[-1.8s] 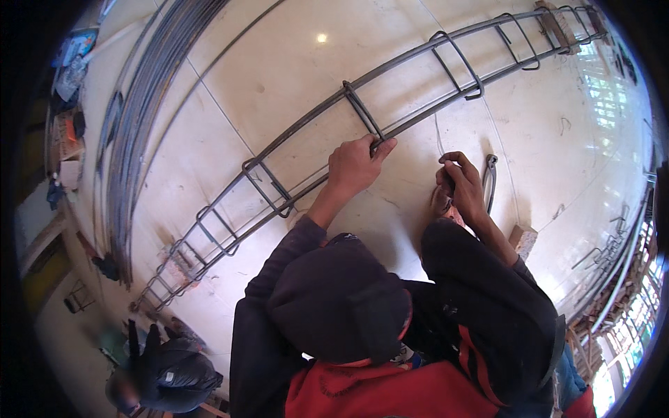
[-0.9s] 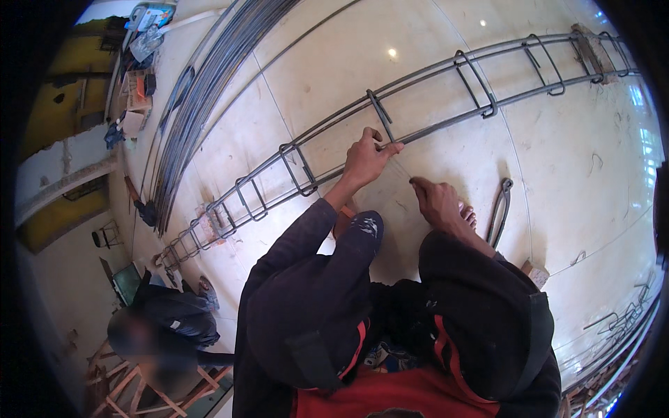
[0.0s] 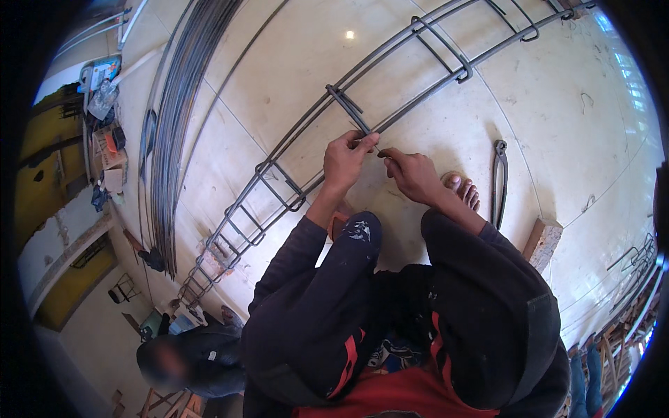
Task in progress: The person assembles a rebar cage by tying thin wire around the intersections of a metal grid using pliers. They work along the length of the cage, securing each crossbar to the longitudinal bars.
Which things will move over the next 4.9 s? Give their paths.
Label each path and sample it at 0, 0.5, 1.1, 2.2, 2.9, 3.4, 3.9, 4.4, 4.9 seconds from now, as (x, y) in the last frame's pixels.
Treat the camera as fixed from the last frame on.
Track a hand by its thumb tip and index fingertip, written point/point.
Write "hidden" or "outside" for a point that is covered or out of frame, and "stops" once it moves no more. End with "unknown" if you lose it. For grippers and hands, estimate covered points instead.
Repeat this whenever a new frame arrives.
thin tie wire: (377, 148) (376, 148) (373, 144) (368, 131) (375, 115) (383, 115) (390, 115) (397, 116) (405, 118)
left hand: (377, 135)/(368, 142) (376, 136)/(368, 143) (374, 137)/(365, 140) (372, 138)/(368, 138) (374, 135)/(365, 137) (374, 136)/(366, 135) (390, 127)/(381, 130) (396, 126)/(389, 127) (395, 132)/(388, 132)
right hand: (388, 162)/(384, 158) (391, 158)/(389, 154) (392, 161)/(387, 153) (375, 120)/(375, 115) (396, 139)/(386, 106) (392, 130)/(384, 119) (409, 112)/(404, 102) (420, 105)/(416, 100) (421, 106)/(422, 98)

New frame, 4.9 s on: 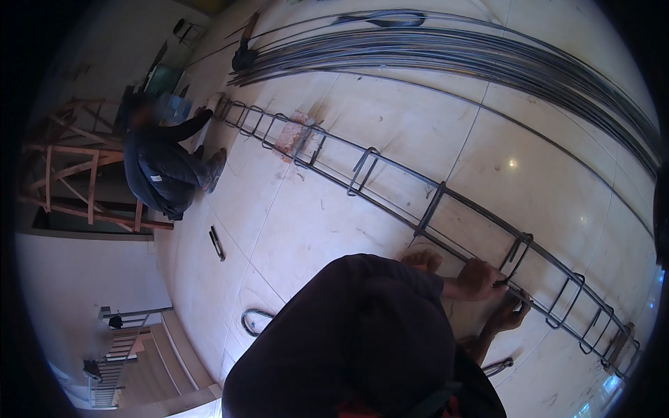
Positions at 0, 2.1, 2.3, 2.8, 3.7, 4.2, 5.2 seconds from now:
long-handled metal pliers: (495, 368) (495, 368) (495, 368) (495, 368) (495, 368) (495, 368) (481, 382)
thin tie wire: (509, 289) (499, 286) (498, 287) (498, 289) (491, 290) (491, 291) (494, 295)
left hand: (501, 291)/(498, 283) (490, 290)/(498, 285) (492, 290)/(498, 284) (499, 284)/(499, 279) (486, 283)/(486, 284) (488, 287)/(498, 298) (493, 293)/(487, 305)
right hand: (517, 295)/(523, 294) (509, 292)/(509, 289) (505, 294)/(504, 289) (498, 300)/(501, 295) (499, 290)/(492, 289) (483, 317)/(476, 313) (457, 382)/(466, 385)

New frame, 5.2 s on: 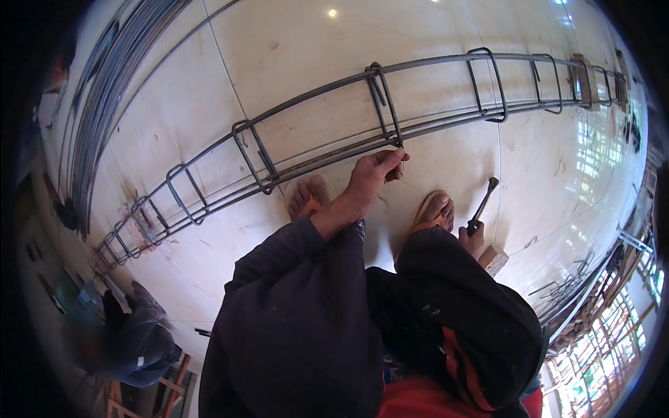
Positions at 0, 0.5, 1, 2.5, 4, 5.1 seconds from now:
long-handled metal pliers: (481, 209) (445, 187) (436, 190) (420, 190) (424, 188) (422, 195)
left hand: (398, 150)/(406, 162) (402, 156)/(407, 159) (406, 158)/(404, 159) (383, 149)/(401, 160) (435, 159)/(428, 174) (448, 174)/(433, 181)
right hand: (462, 226)/(472, 220) (454, 218)/(452, 196) (459, 222)/(452, 191) (422, 218)/(409, 217) (418, 208)/(427, 185) (430, 209)/(426, 230)

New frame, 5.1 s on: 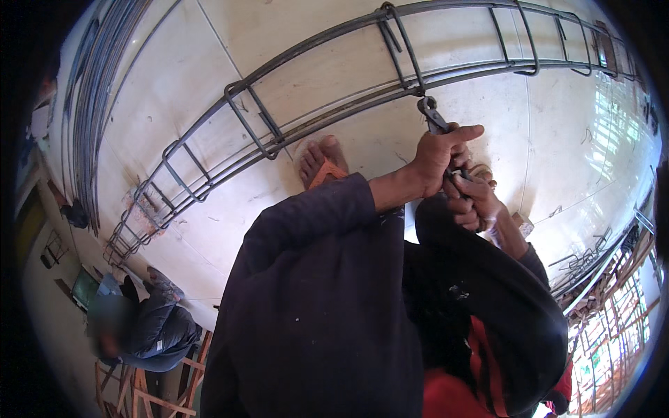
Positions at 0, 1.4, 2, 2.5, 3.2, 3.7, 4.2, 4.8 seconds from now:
long-handled metal pliers: (451, 157) (436, 153) (448, 145) (443, 150) (442, 154) (448, 150) (450, 156) (447, 148)
thin tie wire: (423, 97) (410, 99) (419, 100) (414, 102) (411, 101) (415, 101) (416, 97) (410, 101)
left hand: (477, 135)/(460, 141) (458, 118)/(434, 138) (469, 120)/(451, 136) (462, 120)/(446, 141) (464, 127)/(450, 140) (467, 118)/(448, 137) (461, 110)/(452, 123) (466, 114)/(452, 131)
right hand: (456, 172)/(452, 196) (458, 171)/(434, 200) (463, 192)/(467, 175) (465, 188)/(465, 171) (452, 188)/(434, 187) (456, 199)/(472, 168) (479, 174)/(444, 184) (464, 189)/(480, 160)

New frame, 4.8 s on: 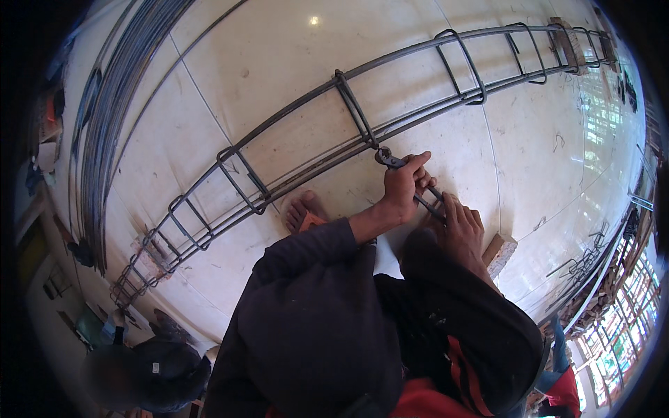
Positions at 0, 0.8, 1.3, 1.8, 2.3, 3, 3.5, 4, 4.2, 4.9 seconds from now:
right hand: (437, 221)/(449, 192) (422, 221)/(424, 213) (426, 224)/(434, 203) (434, 232)/(435, 215) (434, 225)/(436, 209) (440, 222)/(450, 196) (436, 229)/(445, 204) (437, 225)/(430, 215) (430, 235)/(429, 214) (431, 230)/(436, 206)

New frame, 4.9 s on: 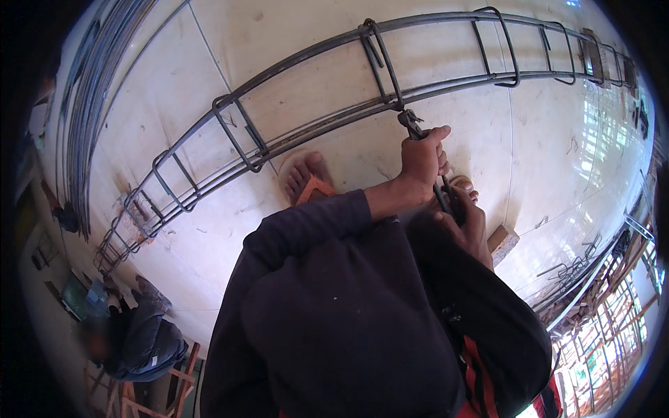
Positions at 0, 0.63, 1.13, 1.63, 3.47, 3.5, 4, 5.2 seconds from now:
long-handled metal pliers: (431, 163) (421, 168) (432, 163) (439, 164) (529, 377) (537, 376) (570, 350) hidden
left hand: (446, 126)/(430, 146) (447, 123)/(439, 135) (450, 124)/(441, 134) (463, 157)/(439, 148) outside outside unknown
right hand: (442, 209)/(449, 185) (443, 198)/(429, 213) (458, 192)/(446, 206) (442, 211)/(440, 202) (521, 384)/(518, 385) (528, 384)/(524, 385) (553, 365)/(546, 360) unknown

